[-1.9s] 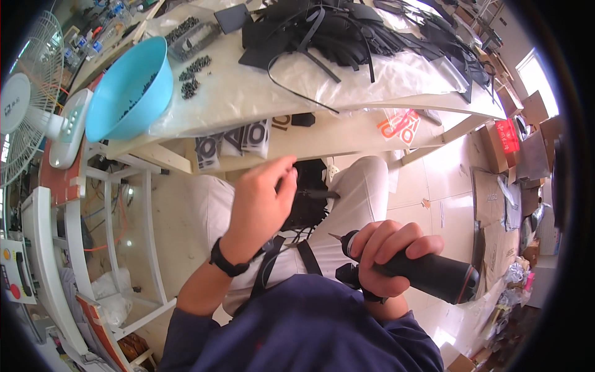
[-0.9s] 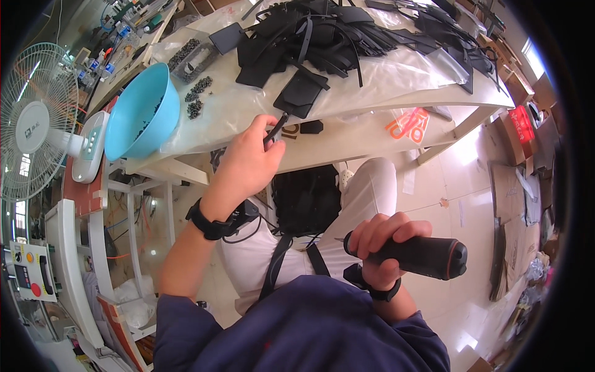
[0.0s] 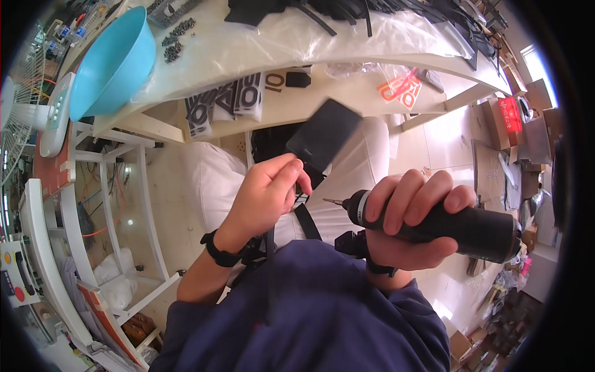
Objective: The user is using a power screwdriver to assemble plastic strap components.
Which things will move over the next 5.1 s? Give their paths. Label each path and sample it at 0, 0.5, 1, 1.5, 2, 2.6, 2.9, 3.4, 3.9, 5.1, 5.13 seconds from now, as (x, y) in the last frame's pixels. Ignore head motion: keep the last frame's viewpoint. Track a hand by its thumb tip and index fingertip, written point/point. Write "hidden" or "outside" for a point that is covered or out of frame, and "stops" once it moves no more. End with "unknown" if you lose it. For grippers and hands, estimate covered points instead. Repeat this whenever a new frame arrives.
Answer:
black cordless screwdriver: (435, 223) (415, 241) (399, 259) (391, 260) (388, 245) (414, 197) (420, 205) (418, 197) (410, 199) (496, 248) (492, 250)
black luggage tag with strap: (324, 137) (328, 173) (322, 171) (327, 171) (329, 167) hidden hidden hidden hidden hidden hidden
black luggage tag with strap: (244, 12) (244, 12) (244, 12) (244, 12) (244, 12) (244, 12) (244, 12) (244, 12) (265, 16) (295, 126) (295, 142)
black luggage tag with long strap: outside outside outside outside outside outside outside (290, 23) (292, 33) stops
left hand: (294, 161)/(305, 177) (314, 210)/(324, 211) (313, 212)/(321, 208) (312, 210)/(316, 210) (311, 206)/(315, 211) (303, 59)/(306, 50) (301, 26)/(306, 23) (285, 112)/(301, 100) (275, 12)/(271, 1) (281, 85)/(281, 78) (286, 107)/(288, 100)
right hand: (451, 265)/(451, 199) (433, 292)/(449, 219) (394, 314)/(418, 247) (384, 315)/(403, 252) (382, 300)/(400, 238) (402, 207)/(407, 176) (397, 210)/(409, 182) (400, 203)/(409, 175) (385, 207)/(398, 177) (494, 332)/(537, 222) (490, 338)/(537, 232)

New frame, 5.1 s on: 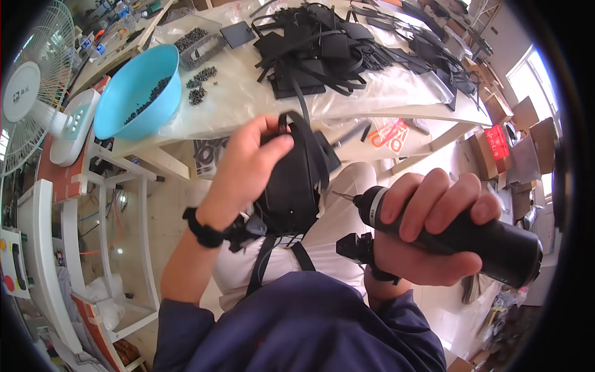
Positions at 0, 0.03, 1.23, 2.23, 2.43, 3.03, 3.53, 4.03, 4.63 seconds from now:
black cordless screwdriver: (451, 232) (447, 233) (349, 262) (346, 259) (346, 256) (359, 220) (388, 218) (389, 221) (386, 229)
black luggage tag with strap: (299, 167) (299, 180) (284, 271) (283, 266) (283, 264) (285, 249) (273, 215) (280, 236) (294, 256)
left hand: (289, 134)/(289, 128) (293, 152)/(294, 146) (297, 247)/(304, 234) (297, 243)/(301, 237) (297, 243)/(301, 237) (292, 229)/(299, 221) (267, 179)/(260, 199) (278, 222)/(283, 218) (293, 267)/(296, 244)
right hand: (470, 294)/(483, 208) (468, 299)/(482, 213) (363, 314)/(363, 255) (342, 307)/(350, 253) (342, 302)/(350, 251) (386, 257)/(371, 198) (396, 235)/(394, 193) (389, 230)/(389, 196) (384, 241)/(385, 203)

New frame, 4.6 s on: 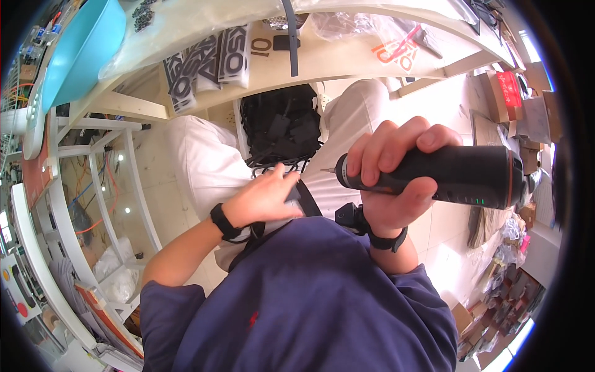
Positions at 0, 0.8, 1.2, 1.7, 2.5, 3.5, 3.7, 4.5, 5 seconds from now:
black cordless screwdriver: (430, 174) (406, 193) (402, 204) (395, 219) (387, 213) (412, 226) (442, 205) outside outside
black luggage tag with strap: (294, 195) (291, 211) (297, 208) (298, 198) (296, 185) (293, 170) (252, 121) (221, 23) (223, 22)
left hand: (294, 207)/(297, 177) (293, 184)/(314, 171) (296, 183)/(314, 175) (290, 176)/(305, 163) (290, 174)/(298, 157) (295, 172)/(297, 146) (242, 120)/(248, 90) (217, 18)/(217, 8) (214, 20)/(216, 15)
right hand: (431, 199)/(424, 131) (432, 265)/(425, 159) (417, 281)/(428, 180) (395, 294)/(418, 208) (387, 288)/(407, 208) (416, 320)/(454, 238) (450, 314)/(491, 208) unknown

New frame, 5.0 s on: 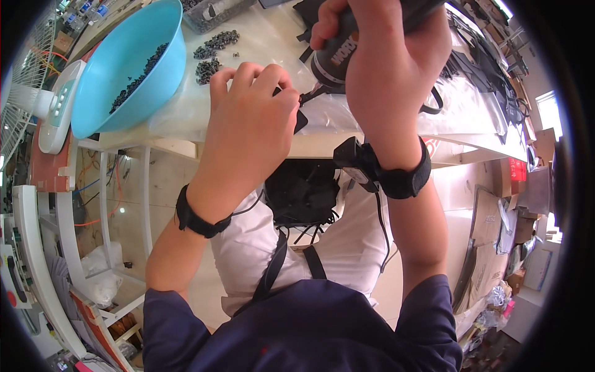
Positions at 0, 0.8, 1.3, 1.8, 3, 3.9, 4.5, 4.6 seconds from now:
black cordless screwdriver: (367, 33) (382, 59) (368, 50) (352, 48) (343, 35) (347, 37) (350, 34) (343, 34)
left hand: (287, 106)/(290, 101) (300, 117)/(295, 109) (301, 115)/(298, 112) stops
right hand: outside (399, 22)/(381, 16) (396, 23)/(375, 15) (388, 19)/(366, 13) (391, 10)/(358, 0) (413, 11)/outside (413, 6)/outside (406, 4)/outside

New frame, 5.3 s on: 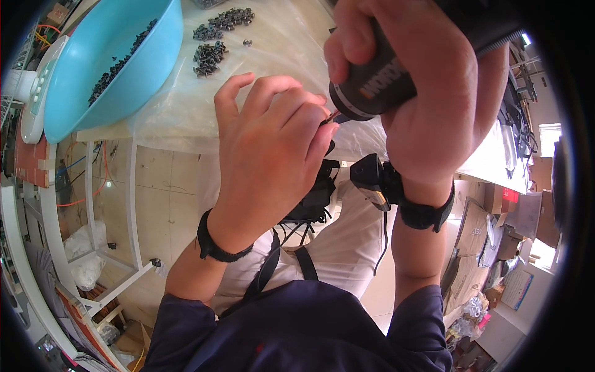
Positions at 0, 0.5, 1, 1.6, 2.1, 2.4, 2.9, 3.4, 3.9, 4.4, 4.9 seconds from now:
black cordless screwdriver: (414, 56) (414, 61) (413, 62) (404, 53) (434, 13) outside (419, 17) (402, 25) (397, 26) (432, 51) (448, 115)
black luggage tag with strap: (328, 124) (328, 124) (327, 123) (325, 126) (323, 129) (326, 132) (325, 128) (322, 130) (319, 129) (316, 130) (291, 166)
left hand: (324, 126)/(320, 124) (324, 125)/(320, 122) (324, 124)/(320, 123) (318, 130)/(315, 126) (320, 126)/(316, 122) (321, 129)/(317, 125) (322, 128)/(317, 123) (318, 130)/(312, 127) (318, 126)/(314, 124) (315, 131)/(313, 123) (292, 122)/(291, 102)
right hand: (498, 54)/(423, 4) (496, 56)/(418, 3) (497, 57)/outside (494, 46)/outside (502, 30)/outside unknown

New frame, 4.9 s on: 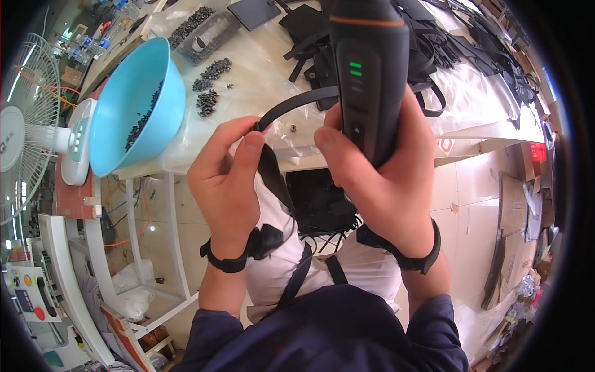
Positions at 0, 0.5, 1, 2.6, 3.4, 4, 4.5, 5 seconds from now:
black cordless screwdriver: (369, 84) (339, 161) (324, 177) (323, 12) (326, 32) stops
black luggage tag with strap: (271, 167) (290, 232) (280, 272) (288, 242) (300, 235) (318, 268) (328, 263) (330, 259)
small metal screw stud: (294, 128) (294, 128) (294, 128) (294, 128) (296, 122) (323, 250) (332, 258) (333, 260)
left hand: (263, 135)/(260, 122) (261, 199)/(277, 179) (277, 219)/(299, 225) (277, 227)/(286, 218) (294, 219)/(302, 212) (315, 250)/(315, 240) (320, 263)/(320, 255) (316, 262)/(317, 259)
right hand: (328, 133)/(341, 95) (300, 199)/(321, 163) (300, 218)/(316, 184) (323, 46)/(340, 15) (308, 125)/(308, 119) (335, 258)/(333, 251) (340, 262)/(340, 258) (336, 260)/(340, 258)

